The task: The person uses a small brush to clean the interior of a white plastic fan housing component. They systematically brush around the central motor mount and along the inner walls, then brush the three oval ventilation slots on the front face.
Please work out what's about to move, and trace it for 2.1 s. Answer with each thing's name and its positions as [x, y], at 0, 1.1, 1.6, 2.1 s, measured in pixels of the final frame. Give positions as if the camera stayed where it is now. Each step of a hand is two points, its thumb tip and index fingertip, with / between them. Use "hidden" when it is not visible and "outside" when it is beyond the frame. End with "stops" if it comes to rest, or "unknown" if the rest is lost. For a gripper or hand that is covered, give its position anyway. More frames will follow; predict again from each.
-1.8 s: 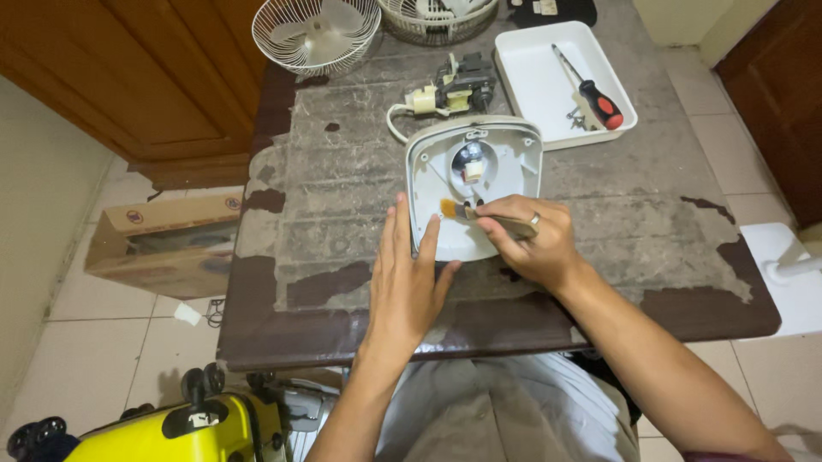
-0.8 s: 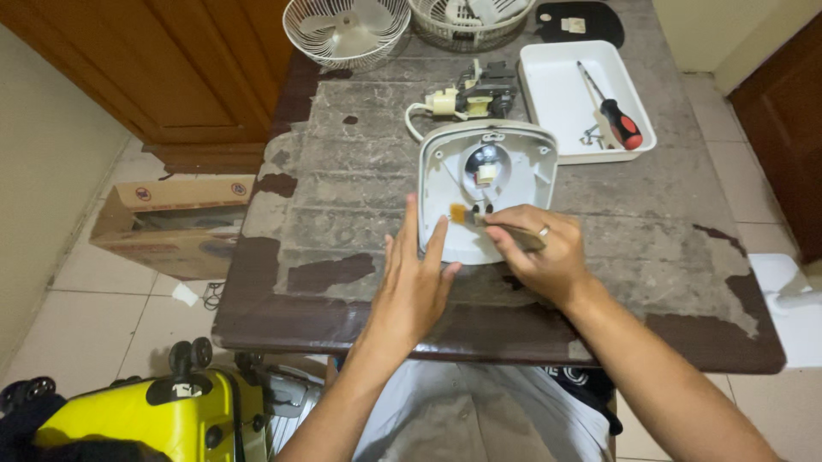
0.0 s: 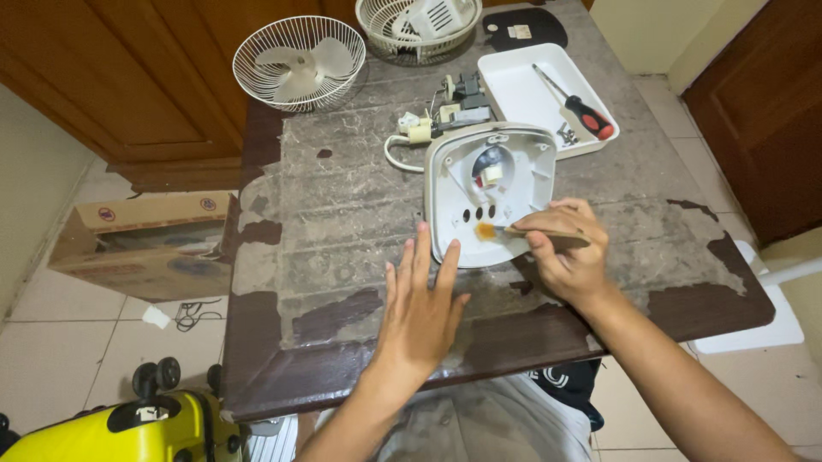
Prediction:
small wooden-handled brush: [529, 236] [515, 225] [497, 221] [500, 221]
white plastic fan housing: [488, 193] [472, 199] [486, 198] [481, 196]
left hand: [464, 299]/[451, 242] [446, 275]/[436, 239] [447, 246]/[439, 223] [442, 242]/[439, 224]
right hand: [527, 230]/[524, 225] [503, 226]/[505, 218] [494, 213]/[487, 210] [494, 227]/[492, 213]

